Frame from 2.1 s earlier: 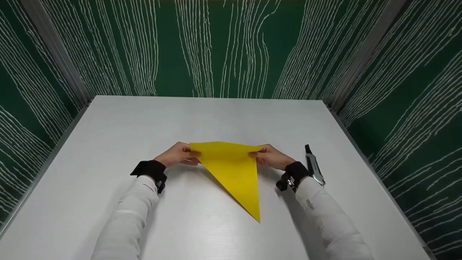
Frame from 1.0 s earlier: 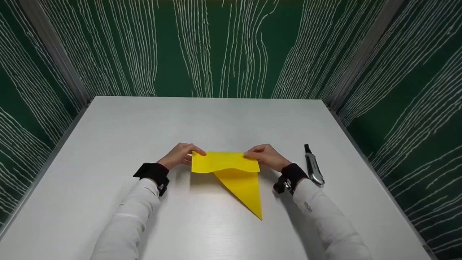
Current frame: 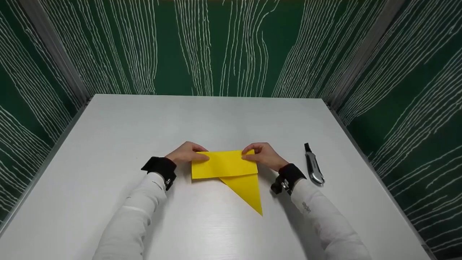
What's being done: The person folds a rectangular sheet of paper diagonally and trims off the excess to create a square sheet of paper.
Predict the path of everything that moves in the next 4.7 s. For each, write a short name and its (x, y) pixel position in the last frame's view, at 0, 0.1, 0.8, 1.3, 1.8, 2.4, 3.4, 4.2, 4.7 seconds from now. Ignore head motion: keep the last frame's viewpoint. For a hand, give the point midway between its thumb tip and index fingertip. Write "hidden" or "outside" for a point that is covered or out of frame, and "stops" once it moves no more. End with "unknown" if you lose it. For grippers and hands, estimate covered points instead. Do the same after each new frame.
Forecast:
yellow sheet of paper: (234, 170) (234, 171) (233, 172) (233, 171) (232, 174) (233, 175) (226, 176) stops
left hand: (218, 154) (220, 156) (234, 151) (235, 152) (236, 154) (236, 154) (230, 155) stops
right hand: (251, 154) (251, 154) (248, 153) (247, 153) (244, 153) (240, 153) (246, 155) (249, 157) (251, 156)

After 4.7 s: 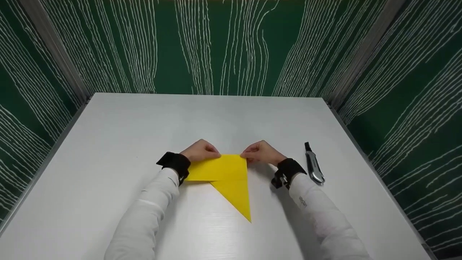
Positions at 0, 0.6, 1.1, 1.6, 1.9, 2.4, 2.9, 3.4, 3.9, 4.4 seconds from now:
left hand: (229, 155) (228, 155) (230, 157) (229, 157) (230, 155) (234, 155) (231, 157) (229, 157) (221, 158) (214, 158)
right hand: (251, 155) (250, 156) (234, 160) (234, 164) (234, 163) (237, 158) stops

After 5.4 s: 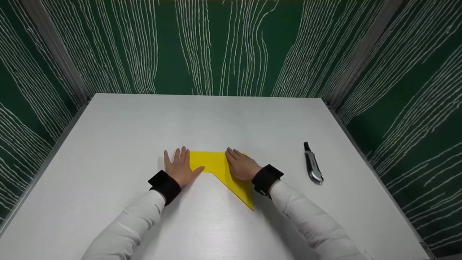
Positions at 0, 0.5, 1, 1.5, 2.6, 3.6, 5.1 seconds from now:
yellow sheet of paper: (224, 172) (224, 171) (224, 172) (225, 172) (220, 172) (210, 174) hidden
left hand: (205, 157) (206, 156) (228, 163) (223, 160) (219, 153) (225, 147) unknown

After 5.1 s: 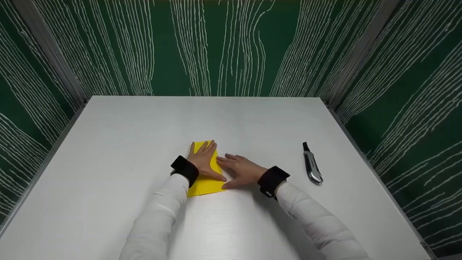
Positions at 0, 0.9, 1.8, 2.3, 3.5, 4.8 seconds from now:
yellow sheet of paper: hidden (206, 175) (222, 166) (225, 165) stops

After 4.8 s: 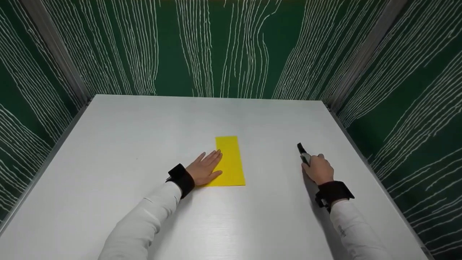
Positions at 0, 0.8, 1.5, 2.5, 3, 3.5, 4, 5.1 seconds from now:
silver and black utility knife: (308, 162) (268, 169) (244, 197) (241, 201) (241, 200) (240, 201) (242, 200) (251, 201)
right hand: (317, 166) (277, 173) (253, 198) (251, 203) (251, 203) (250, 204) (253, 204) (261, 205)

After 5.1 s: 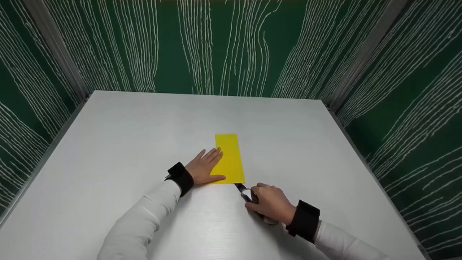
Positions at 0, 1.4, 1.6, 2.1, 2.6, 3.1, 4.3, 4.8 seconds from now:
silver and black utility knife: (251, 199) (257, 199) (258, 199) (260, 194) (259, 192) (259, 191) (255, 174) (254, 170)
right hand: (260, 203) (267, 203) (268, 202) (269, 198) (268, 195) (268, 195) (264, 179) (262, 173)

